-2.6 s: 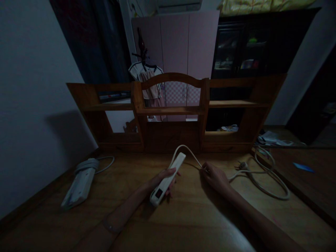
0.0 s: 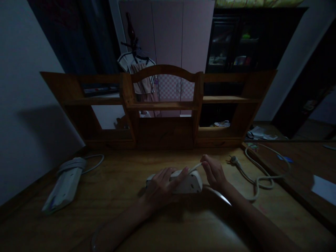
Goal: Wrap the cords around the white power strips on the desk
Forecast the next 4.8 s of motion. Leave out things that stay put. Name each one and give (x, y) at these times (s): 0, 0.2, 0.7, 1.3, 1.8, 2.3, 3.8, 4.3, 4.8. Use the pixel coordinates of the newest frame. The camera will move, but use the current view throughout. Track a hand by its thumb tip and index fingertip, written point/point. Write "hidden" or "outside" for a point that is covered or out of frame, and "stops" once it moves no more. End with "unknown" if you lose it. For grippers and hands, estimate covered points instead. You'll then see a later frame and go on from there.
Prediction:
white power strip with cord: (176, 183) (173, 179) (171, 174) (177, 184) stops
left hand: (185, 194)/(187, 171) (183, 190)/(183, 167) (181, 182)/(180, 160) (185, 194)/(185, 169) (185, 193)/(184, 166) (184, 197)/(184, 170) (184, 190)/(184, 166) (183, 191)/(187, 171) (184, 193)/(185, 170)
right hand: (203, 164)/(202, 169) (201, 162)/(201, 169) (206, 169)/(207, 172) (211, 165)/(211, 170) (210, 167)/(210, 170) (207, 164)/(207, 168) stops

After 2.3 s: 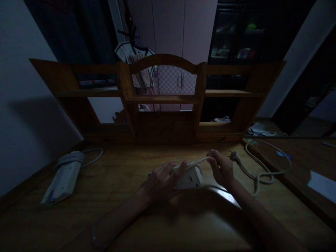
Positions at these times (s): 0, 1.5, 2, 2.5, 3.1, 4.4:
left hand: (185, 191)/(185, 165) (185, 184)/(185, 160) (184, 185)/(188, 165) (184, 187)/(186, 165) (185, 194)/(189, 172) (185, 187)/(185, 162)

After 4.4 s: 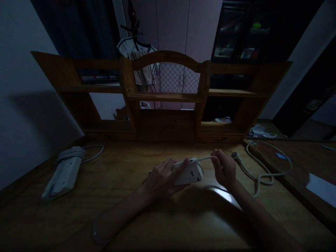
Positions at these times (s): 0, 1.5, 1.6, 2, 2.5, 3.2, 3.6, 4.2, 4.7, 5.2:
white power strip with cord: (177, 174) (173, 165) (169, 160) (161, 158) (161, 156) (173, 177) (173, 171) (157, 161) stops
left hand: (186, 185)/(187, 160) (182, 174)/(172, 145) (177, 162)/(166, 139) (171, 161)/(167, 140) (171, 156)/(159, 134) (184, 185)/(187, 165) (181, 183)/(177, 155) (161, 149)/(165, 147) (156, 146)/(162, 147) (159, 149)/(162, 144)
right hand: (211, 158)/(213, 164) (196, 155)/(191, 158) unknown

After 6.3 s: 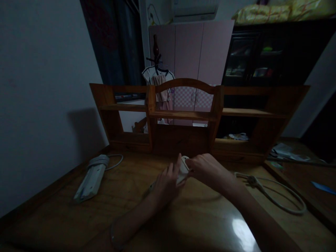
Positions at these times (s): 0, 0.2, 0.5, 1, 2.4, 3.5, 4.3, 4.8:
white power strip with cord: (172, 176) (183, 188) (187, 184) (188, 184) (172, 165) (187, 184) (185, 183) (178, 175)
left hand: (186, 178)/(181, 159) (194, 197)/(194, 176) (195, 196)/(192, 167) (193, 198)/(188, 168) (179, 167)/(169, 149) (193, 197)/(187, 167) (192, 197)/(185, 164) (186, 182)/(175, 158)
right hand: (192, 170)/(192, 171) (193, 182)/(196, 177) (199, 175)/(202, 171) (194, 164)/(198, 169) (192, 163)/(194, 166) (194, 163)/(193, 165) (189, 164)/(190, 167) (187, 159)/(185, 163)

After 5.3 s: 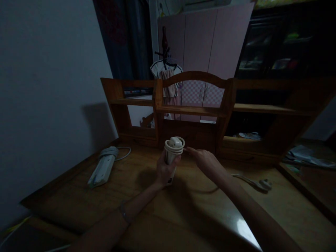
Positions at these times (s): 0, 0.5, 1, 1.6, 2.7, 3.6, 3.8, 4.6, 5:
white power strip with cord: (172, 158) (173, 156) (177, 163) (192, 182) (183, 172) stops
left hand: (179, 156)/(174, 148) (181, 156)/(168, 143) (187, 168)/(181, 149) (196, 188)/(196, 173) (190, 176)/(189, 156) (191, 176)/(184, 155) (190, 177)/(183, 155) (189, 176)/(186, 157) (191, 177)/(187, 156)
right hand: (195, 156)/(186, 148) (200, 161)/(195, 163) (200, 163)/(199, 166) (203, 165)/(201, 167) (193, 161)/(191, 152) (190, 177)/(185, 159) (190, 178)/(185, 160) (189, 169)/(185, 160) (191, 169)/(185, 160)

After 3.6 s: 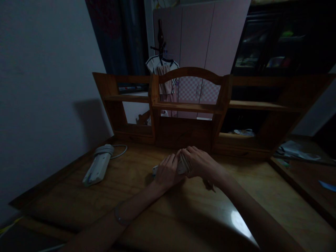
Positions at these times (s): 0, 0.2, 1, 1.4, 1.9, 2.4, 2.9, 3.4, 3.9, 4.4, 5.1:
left hand: (187, 172)/(181, 151) (187, 172)/(180, 151) (186, 171)/(182, 153) (187, 172)/(183, 153) (187, 172)/(183, 152) (188, 173)/(183, 150) (187, 173)/(182, 155) (183, 171)/(181, 157) (183, 172)/(183, 162) (185, 172)/(184, 162) (188, 175)/(185, 154)
right hand: (186, 172)/(182, 155) (187, 173)/(181, 156) (185, 165)/(182, 156) (188, 165)/(182, 156) (187, 161)/(184, 156) (185, 159)/(183, 157) (184, 159)/(183, 157) (183, 151)/(186, 155) stops

